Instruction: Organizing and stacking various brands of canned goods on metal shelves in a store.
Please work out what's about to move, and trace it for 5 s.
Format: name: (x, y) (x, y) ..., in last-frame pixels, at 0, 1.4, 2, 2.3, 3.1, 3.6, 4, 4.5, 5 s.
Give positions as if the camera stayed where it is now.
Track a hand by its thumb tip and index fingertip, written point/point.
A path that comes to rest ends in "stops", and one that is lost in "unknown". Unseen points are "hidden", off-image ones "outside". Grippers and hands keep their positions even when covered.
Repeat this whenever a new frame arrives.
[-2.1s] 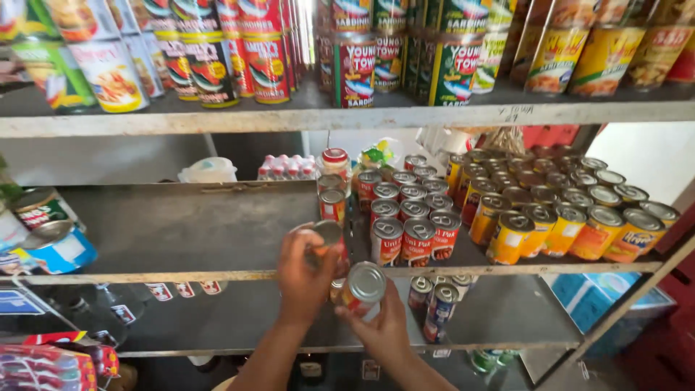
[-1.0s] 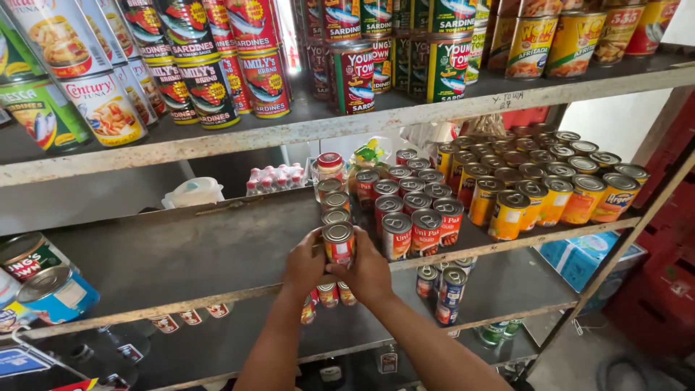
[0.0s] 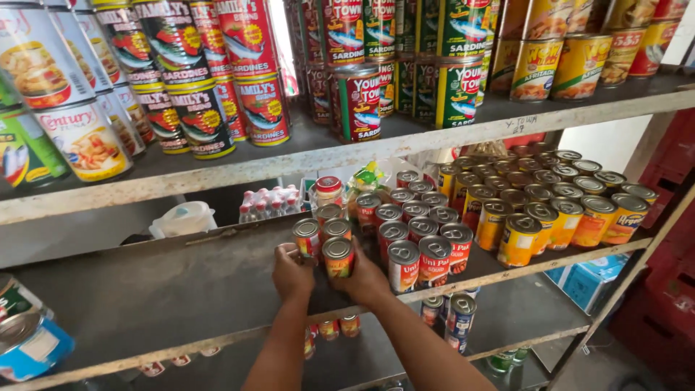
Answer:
red and yellow Lucky 7 can: (306, 238) (305, 221) stops
red and yellow Lucky 7 can: (308, 345) (308, 343) (347, 357) (349, 356) (368, 370) (347, 304) (337, 292) (335, 285) (334, 283)
red and yellow Lucky 7 can: hidden (310, 319) (310, 319) (312, 317) (318, 388) (297, 281) (304, 253) (306, 234) (306, 234)
left hand: (310, 257)/(293, 248) (320, 356)/(294, 330) (318, 355)/(321, 345) (317, 331)/(293, 308) outside/(295, 379) (315, 290)/(285, 274) (314, 270)/(289, 255) (307, 256)/(293, 258) (330, 300)/(327, 267)
right hand: (330, 280)/(348, 231) (353, 370)/(349, 344) (340, 376)/(348, 338) (343, 376)/(351, 344) (353, 382)/(365, 362) (334, 325)/(352, 285) (326, 317)/(344, 276) (322, 310)/(347, 271) (328, 306)/(347, 269)

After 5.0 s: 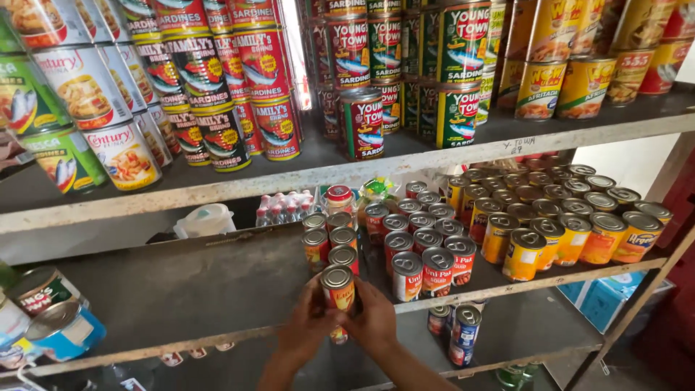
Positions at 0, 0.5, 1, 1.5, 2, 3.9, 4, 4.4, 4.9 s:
red and yellow Lucky 7 can: (338, 289) (304, 272) (312, 270) stops
red and yellow Lucky 7 can: (339, 335) (339, 335) (339, 335) (339, 335) (343, 322) hidden (329, 386) (238, 317) (234, 266)
red and yellow Lucky 7 can: (361, 329) (361, 329) (361, 329) (361, 329) (357, 321) (357, 361) (347, 357) (283, 307) (252, 268)
left hand: (333, 305)/(331, 274) (315, 282)/(292, 264) (326, 289)/(288, 266) (336, 379)/(325, 345) (348, 335)/(334, 306) unknown
right hand: (332, 310)/(350, 277) (332, 320)/(342, 290) (334, 321)/(344, 298) (365, 372)/(369, 339) (353, 336)/(349, 301) (366, 375)/(343, 349) (353, 369)/(337, 344) (299, 316)/(280, 291) (256, 291)/(246, 272)

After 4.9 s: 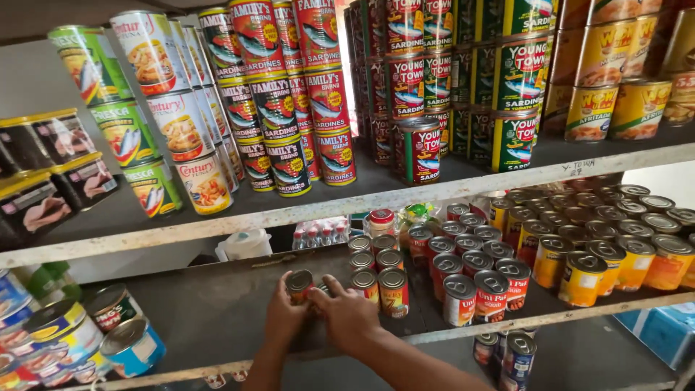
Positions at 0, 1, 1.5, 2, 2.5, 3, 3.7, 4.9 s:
red and yellow Lucky 7 can: (299, 287) (332, 256) (336, 249) stops
red and yellow Lucky 7 can: (325, 289) (332, 281) (331, 286) (337, 266) stops
red and yellow Lucky 7 can: hidden hidden hidden (338, 308) (336, 304) (336, 294) stops
left hand: (311, 296)/(290, 270) (331, 266)/(320, 258) (319, 307)/(319, 281) (331, 294)/(322, 289) (331, 318)/(326, 289) (343, 310)/(323, 292) (336, 317)/(315, 301) (516, 377)/(496, 359)
right hand: (320, 311)/(310, 292) (325, 317)/(333, 313) (330, 325)/(328, 292) (338, 336)/(336, 317) (338, 347)/(338, 332) (339, 354)/(341, 337) (360, 380)/(352, 349) (517, 356)/(527, 334)

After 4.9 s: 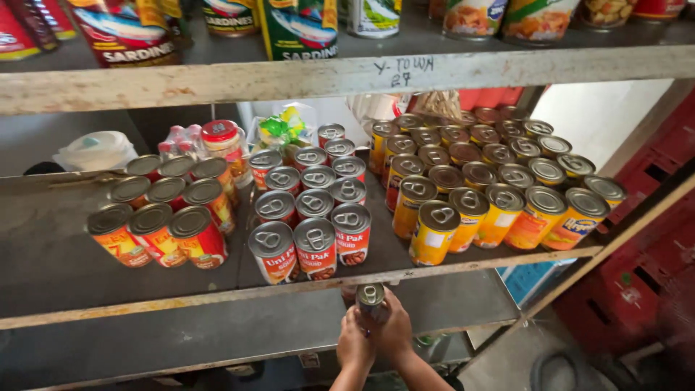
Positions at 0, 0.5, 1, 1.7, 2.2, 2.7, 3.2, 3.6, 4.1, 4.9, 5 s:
small blue pull-tab can: (372, 302) (350, 337) (188, 389) outside outside (31, 278) (51, 241) (47, 231) (60, 212) (68, 215) (68, 215)
small blue pull-tab can: (364, 325) (342, 358) (228, 330) outside (79, 210) (82, 184) stops
left hand: (368, 322)/(353, 304) (340, 343)/(332, 330) unknown
right hand: (356, 311)/(375, 286) (335, 344)/(350, 323) outside/(226, 348) outside/(6, 270) (18, 305)/(53, 263) (24, 309)/(72, 265) (48, 310)/(86, 251) (55, 307)/(75, 274) (64, 305)/(78, 283) (62, 310)/(78, 295) (55, 320)/(66, 301)

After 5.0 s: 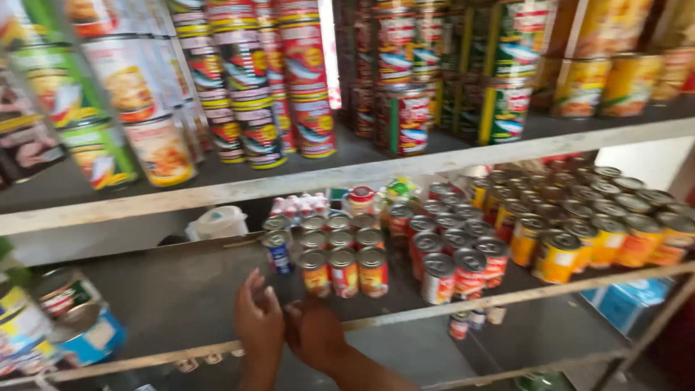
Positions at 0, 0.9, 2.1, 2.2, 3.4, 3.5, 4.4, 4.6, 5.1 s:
small blue pull-tab can: (458, 326) (458, 326) hidden hidden (447, 382) (442, 390) (213, 283) (216, 277) (217, 272)
small blue pull-tab can: (477, 319) (477, 319) (471, 316) (470, 313) hidden hidden (216, 329) (216, 318) (217, 311)
small blue and white pull-tab can: (496, 315) (496, 315) (488, 327) (490, 328) outside outside (246, 327) (248, 314) (254, 311)
small blue and white pull-tab can: hidden hidden (493, 302) (494, 302) (483, 350) (470, 354) (251, 285) (252, 275) (261, 275)
left hand: (274, 292)/(259, 274) (485, 335)/(469, 309) (468, 317)/(459, 294) (462, 317)/(459, 296) outside/(423, 348) outside/(418, 351) (229, 295)/(205, 257) (229, 289)/(209, 253) (229, 290)/(212, 256)
right hand: (291, 326)/(292, 314) (502, 337)/(506, 305) (488, 335)/(483, 304) (492, 343)/(486, 314) outside/(483, 388) outside (249, 358)/(230, 308) (254, 337)/(233, 291) (262, 332)/(233, 290)

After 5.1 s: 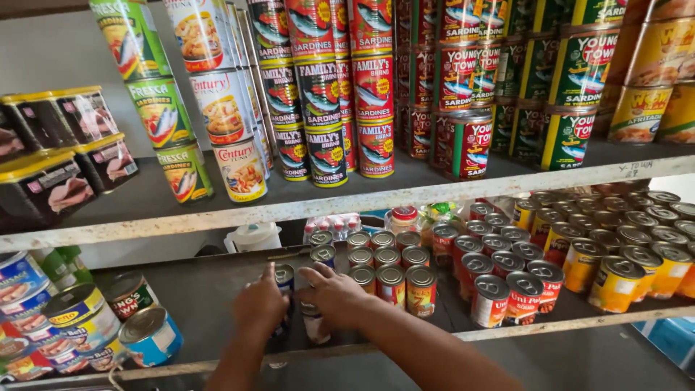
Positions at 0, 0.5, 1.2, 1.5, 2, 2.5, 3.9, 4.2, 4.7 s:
small blue pull-tab can: (281, 280) (284, 277) (284, 277) (284, 277) (284, 277) (284, 277) (294, 257) stops
small blue pull-tab can: (279, 318) (270, 311) (270, 311) (270, 311) (276, 316) (283, 320) (302, 304) (300, 297) (300, 292)
small blue and white pull-tab can: (315, 321) (309, 313) (300, 302) (297, 298) (297, 291) (297, 291) (298, 276) (298, 267) (298, 267)
left hand: (287, 299)/(272, 265) (331, 293)/(317, 266) (340, 308)/(322, 278) (315, 306)/(304, 284) (294, 300)/(292, 273) (283, 331)/(263, 304) (310, 324)/(282, 299) (306, 310)/(279, 283) (300, 282)/(274, 257)
right hand: (323, 343)/(295, 299) (341, 352)/(331, 333) (338, 366)/(329, 339) (338, 369)/(337, 351) (339, 369)/(336, 351) (336, 369)/(338, 354) (334, 361)/(324, 327) (308, 368)/(310, 326) (320, 335)/(322, 318)

